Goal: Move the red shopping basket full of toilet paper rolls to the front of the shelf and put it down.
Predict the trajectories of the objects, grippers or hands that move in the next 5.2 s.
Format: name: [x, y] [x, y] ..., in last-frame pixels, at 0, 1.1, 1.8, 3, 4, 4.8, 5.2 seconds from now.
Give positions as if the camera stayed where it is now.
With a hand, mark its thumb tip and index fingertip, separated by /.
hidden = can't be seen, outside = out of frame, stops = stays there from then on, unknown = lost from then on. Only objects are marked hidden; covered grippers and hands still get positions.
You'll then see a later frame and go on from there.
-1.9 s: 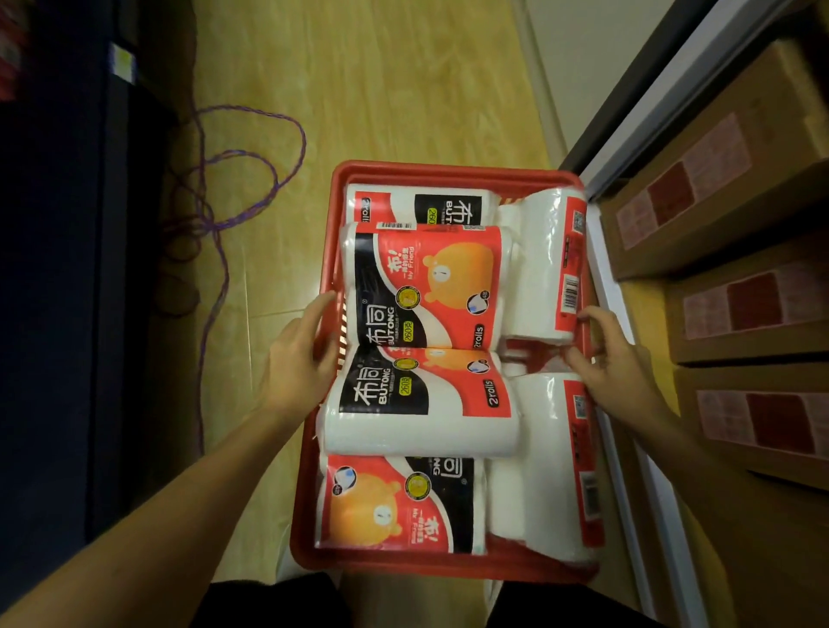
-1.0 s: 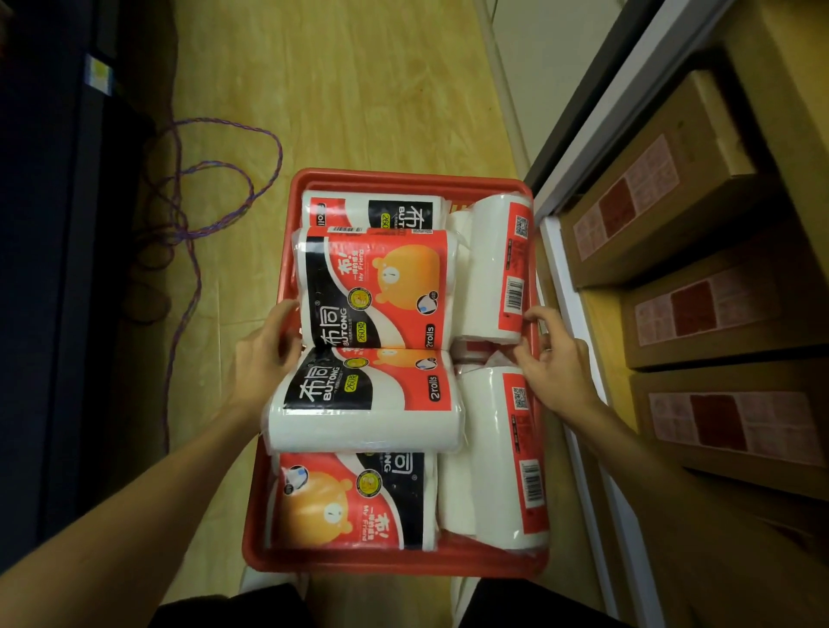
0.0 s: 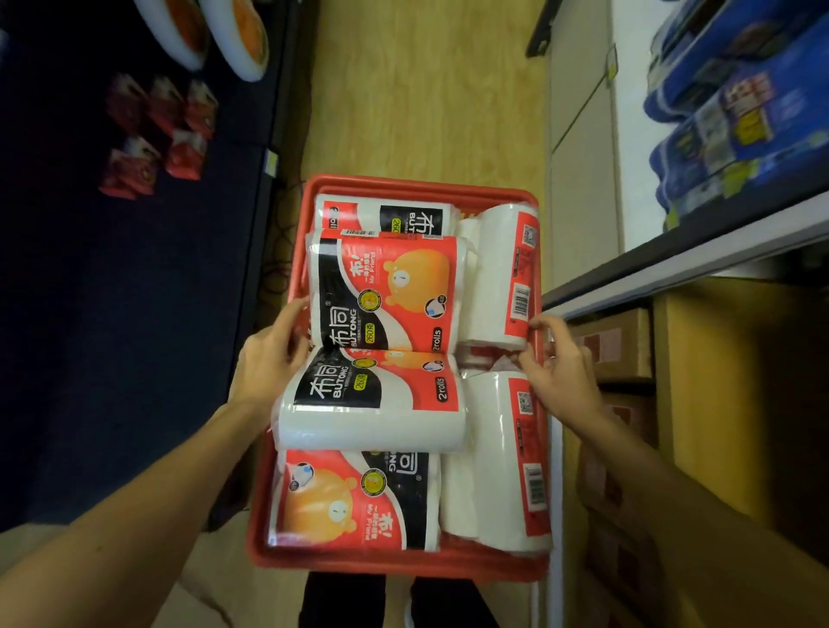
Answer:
red shopping basket: [409, 373] [431, 51] outside outside outside outside outside
left hand: [311, 336]/[311, 302] outside outside outside outside outside outside
right hand: [515, 348]/[523, 324] [529, 29]/[535, 12] outside outside outside outside outside

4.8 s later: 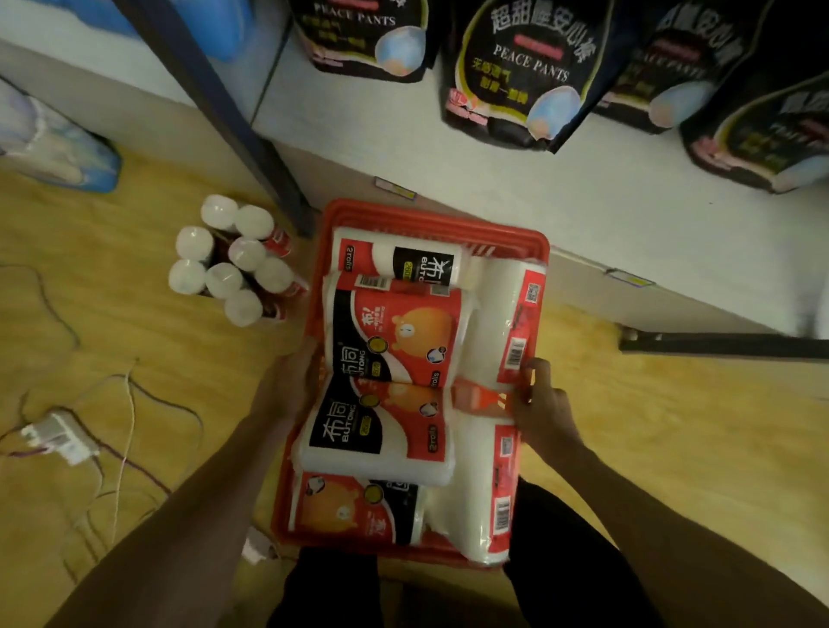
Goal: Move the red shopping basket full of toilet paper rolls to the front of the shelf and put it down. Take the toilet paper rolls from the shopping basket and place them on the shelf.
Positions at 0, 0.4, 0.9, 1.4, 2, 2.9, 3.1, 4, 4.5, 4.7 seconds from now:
red shopping basket: [414, 382] [414, 372] [421, 384] [427, 365] [428, 390] stops
red and black toilet paper pack: [395, 330] [395, 330] [395, 330] [395, 330] [395, 330] [395, 330] [395, 330] [395, 330] [415, 349] [414, 348]
red and black toilet paper pack: [378, 429] [378, 429] [378, 429] [378, 429] [378, 429] [378, 429] [378, 429] [378, 429] [371, 442] [366, 453]
left hand: [332, 357]/[336, 342] [339, 360]/[339, 343] [348, 368]/[352, 366] [360, 347]/[360, 342] [356, 353]/[358, 351] [321, 295]/[340, 287] [272, 284]/[295, 270] [390, 394]/[352, 415] unknown
right hand: [508, 381]/[513, 370] [492, 377]/[494, 369] [490, 394]/[494, 383] [495, 378]/[503, 370] [501, 371]/[520, 345] [568, 390]/[597, 356] [524, 427]/[560, 418] [442, 335]/[470, 298] [413, 347]/[437, 287] [418, 358]/[443, 313]

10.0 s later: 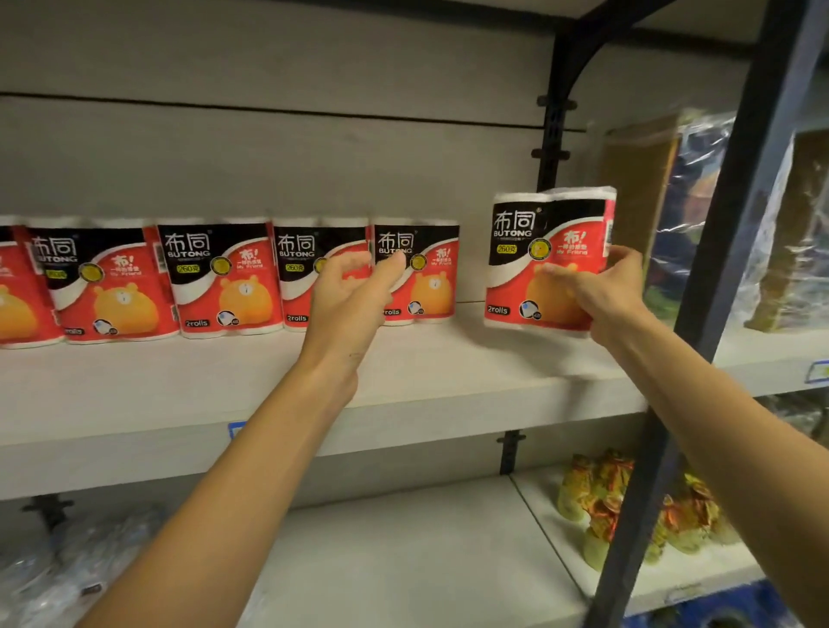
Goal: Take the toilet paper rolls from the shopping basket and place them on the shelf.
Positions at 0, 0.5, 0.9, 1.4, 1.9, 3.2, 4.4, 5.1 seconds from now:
red and black toilet paper pack: [549, 260] [507, 262] [500, 268] [499, 267] [458, 296] stops
left hand: [403, 250]/[382, 254] [393, 258]/[386, 255] [385, 258]/[379, 254] [361, 273]/[358, 262] [209, 443]/[206, 451] outside outside outside
right hand: [537, 261]/[595, 249] [503, 261]/[540, 249] [500, 271]/[523, 259] [510, 262]/[537, 251] [344, 386]/[349, 381] outside outside outside

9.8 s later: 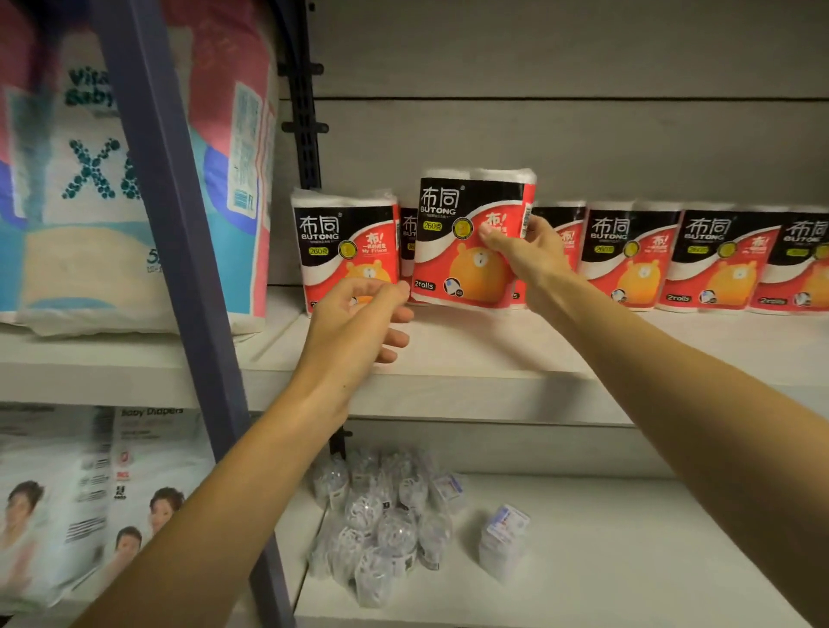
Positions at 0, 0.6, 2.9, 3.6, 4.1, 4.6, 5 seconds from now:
red and black toilet paper pack: [471, 238] [445, 257] hidden hidden hidden hidden hidden
left hand: [402, 281]/[398, 285] [382, 274]/[382, 275] outside outside outside outside outside
right hand: [478, 225]/[506, 220] [458, 251]/[471, 243] outside outside outside outside outside

